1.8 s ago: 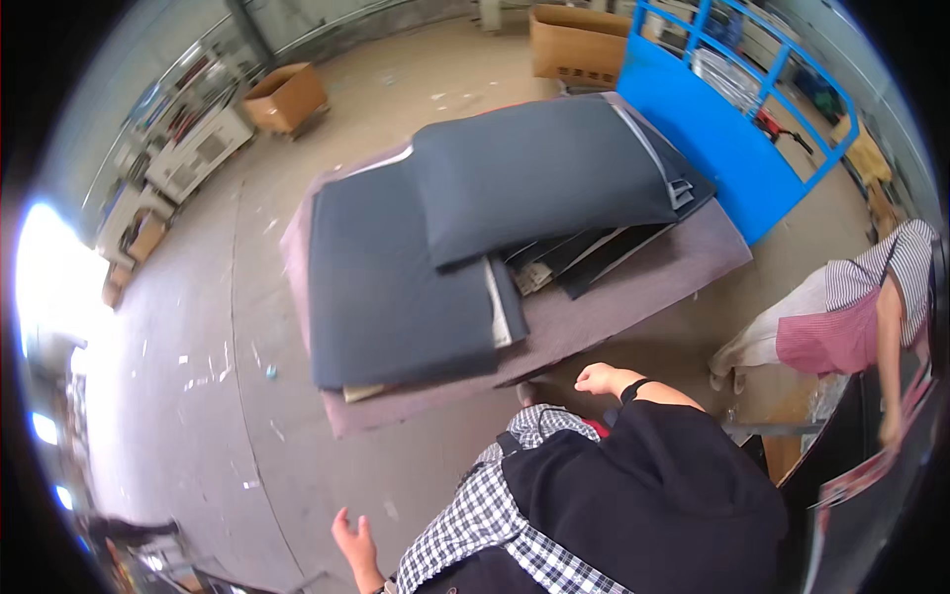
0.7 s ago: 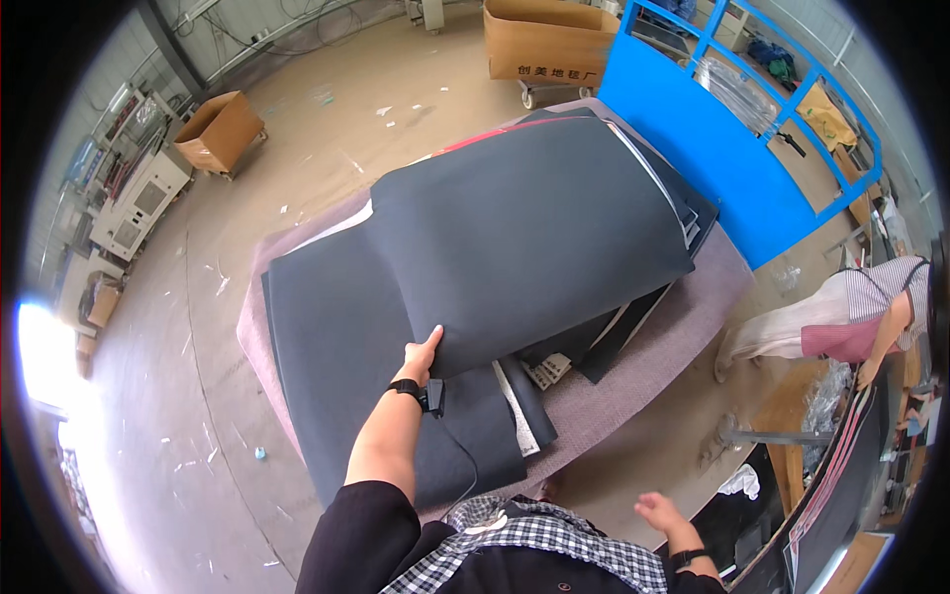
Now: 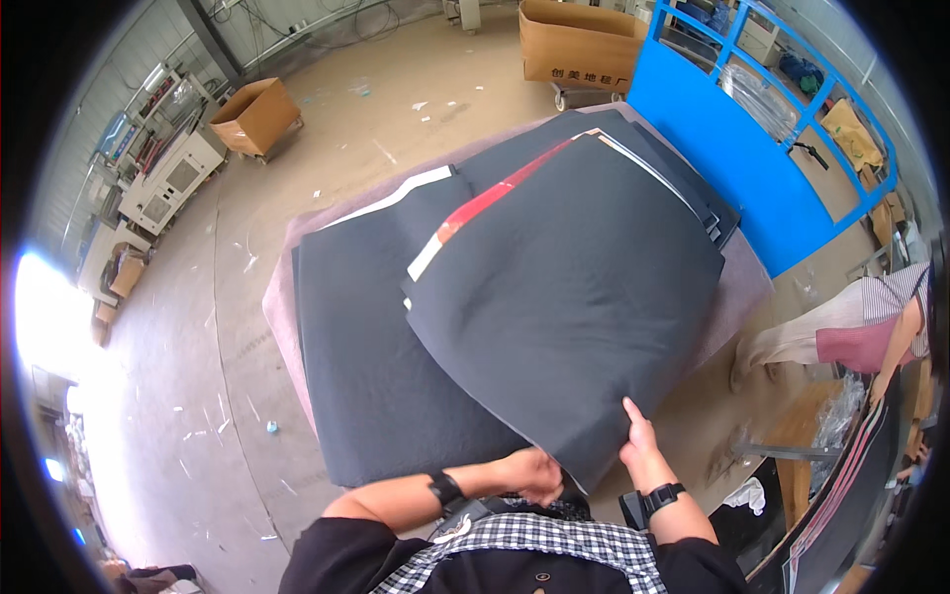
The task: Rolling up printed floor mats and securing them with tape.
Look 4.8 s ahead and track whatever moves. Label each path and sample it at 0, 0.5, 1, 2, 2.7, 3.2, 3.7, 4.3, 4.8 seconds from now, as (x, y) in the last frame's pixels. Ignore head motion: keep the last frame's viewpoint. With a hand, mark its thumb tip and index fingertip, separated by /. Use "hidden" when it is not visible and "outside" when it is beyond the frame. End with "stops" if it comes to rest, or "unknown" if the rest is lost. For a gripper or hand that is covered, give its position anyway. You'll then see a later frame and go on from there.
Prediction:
red printed floor mat with black backing: (572, 297) (581, 291) (603, 306) (647, 426) hidden outside outside outside outside
stack of black-backed floor mats: (564, 297) (573, 291) (596, 305) (628, 410) outside outside stops
left hand: (555, 492)/(559, 490) (472, 270)/(459, 249) (463, 261)/(464, 256) (538, 386)/(538, 372) outside (696, 584)/(704, 577) (732, 587)/(731, 578) outside outside/(783, 593)
right hand: (625, 396)/(618, 394) (636, 423)/(621, 424) (611, 414)/(606, 420) (682, 509)/(692, 498) unknown

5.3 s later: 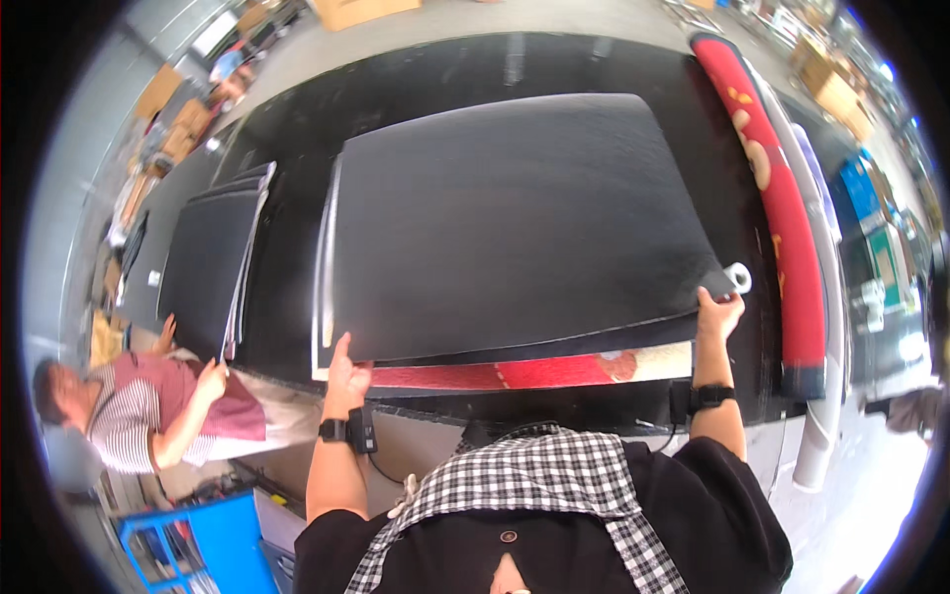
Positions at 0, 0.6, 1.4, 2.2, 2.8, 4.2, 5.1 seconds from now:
red printed floor mat with black backing: (512, 230) (503, 218) (431, 163) (494, 236) (500, 246) (472, 278) (485, 223)
left hand: (345, 331)/(351, 330) (386, 348)/(369, 332) (419, 364)/(438, 356) (420, 346)/(429, 350) (318, 360)/(329, 372) (360, 359)/(356, 350) (435, 302)/(440, 265)
right hand: (704, 285)/(725, 287) (716, 167)/(707, 161) (386, 348)/(384, 313) (619, 291)/(643, 279) (674, 305)/(713, 322) (604, 361)/(615, 361) (553, 271)/(567, 242)

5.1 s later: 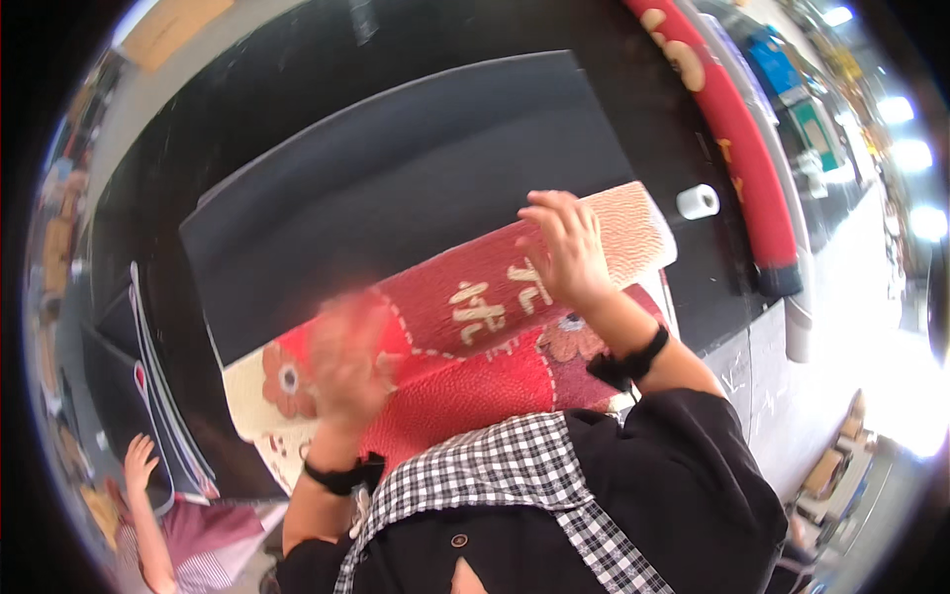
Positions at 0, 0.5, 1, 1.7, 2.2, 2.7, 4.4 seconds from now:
red printed floor mat with black backing: (430, 260) (392, 296) (381, 339) (372, 343) (354, 358) (403, 295) (508, 268)
left hand: (393, 352)/(378, 309) (288, 385)/(253, 365) (363, 397)/(352, 382) (338, 358)/(327, 363) (322, 385)/(313, 369) (290, 371)/(275, 376) (428, 306)/(432, 283)
right hand: (514, 259)/(519, 220) (595, 261)/(629, 211) (462, 361)/(454, 341) (441, 324)/(450, 309) (468, 334)/(453, 308) (439, 293)/(454, 286) (472, 293)/(488, 270)

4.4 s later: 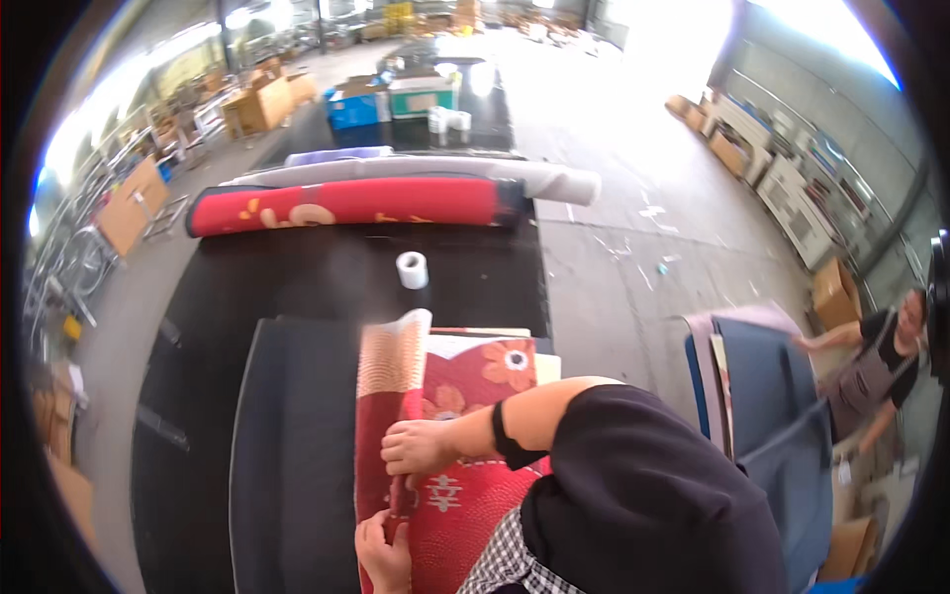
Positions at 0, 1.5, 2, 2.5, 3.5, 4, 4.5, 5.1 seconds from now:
red printed floor mat with black backing: (389, 460) (380, 440) (376, 440) (383, 434) (391, 539) (392, 550) (390, 542) (350, 515)
left hand: (405, 527)/(388, 514) (378, 492)/(364, 477) (379, 492)/(364, 479) (378, 496)/(367, 481) outside outside outside outside
right hand: (412, 490)/(399, 470) (375, 427)/(377, 398) (375, 398)/(386, 377) (367, 373)/(380, 364) (370, 436)/(337, 414) (377, 416)/(355, 396) (393, 425)/(383, 407) (352, 439)/(338, 414)

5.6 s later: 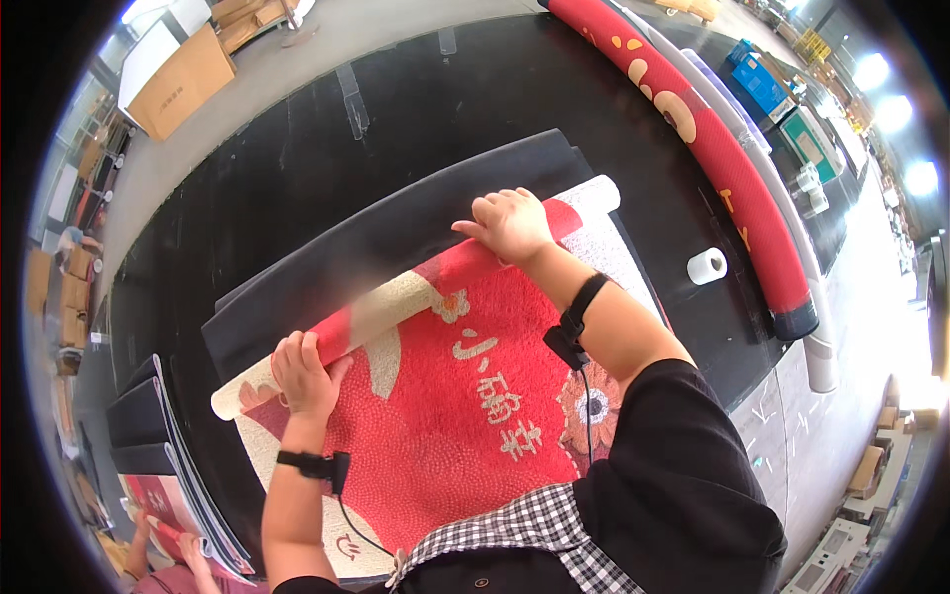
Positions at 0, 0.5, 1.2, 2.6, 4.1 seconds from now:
red printed floor mat with black backing: (416, 290) (384, 244) (498, 496) (484, 478) (504, 501)
left hand: (327, 349)/(304, 331) (328, 304)/(300, 273) (441, 529)/(427, 509) (408, 519)/(387, 480) (439, 542)/(416, 503)
right hand: (460, 234)/(484, 225) (421, 213)/(427, 173) (563, 482)/(564, 448) (536, 462)/(529, 421) (560, 469)/(557, 438)

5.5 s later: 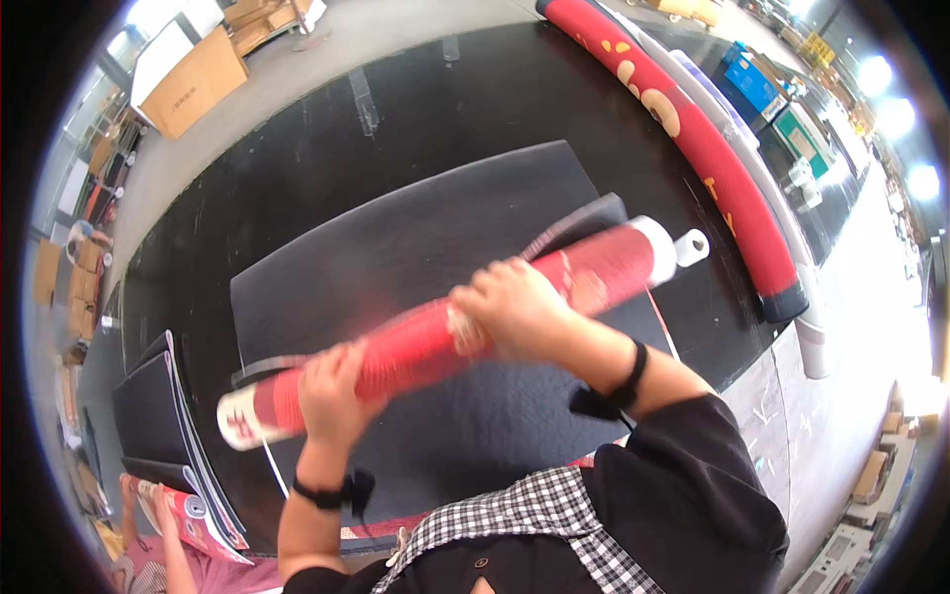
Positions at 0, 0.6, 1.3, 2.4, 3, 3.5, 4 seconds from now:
red printed floor mat with black backing: (438, 339) (512, 420) (517, 424) (466, 425) (466, 425) (461, 434) (439, 394)
roll of clear tape: (690, 248) (690, 248) (690, 248) (478, 378) (425, 398) (480, 484) (462, 441)
left hand: (384, 393)/(365, 345) (526, 392)/(552, 352) (541, 378)/(570, 348) (457, 445)/(418, 392) (428, 416)/(431, 401) (478, 499)/(488, 480) (457, 441)/(469, 437)
right hand: (486, 344)/(464, 304) (650, 350)/(687, 329) (654, 352)/(674, 340) (507, 394)/(483, 350) (439, 388)/(417, 365) (458, 410)/(460, 398) (503, 402)/(464, 349)

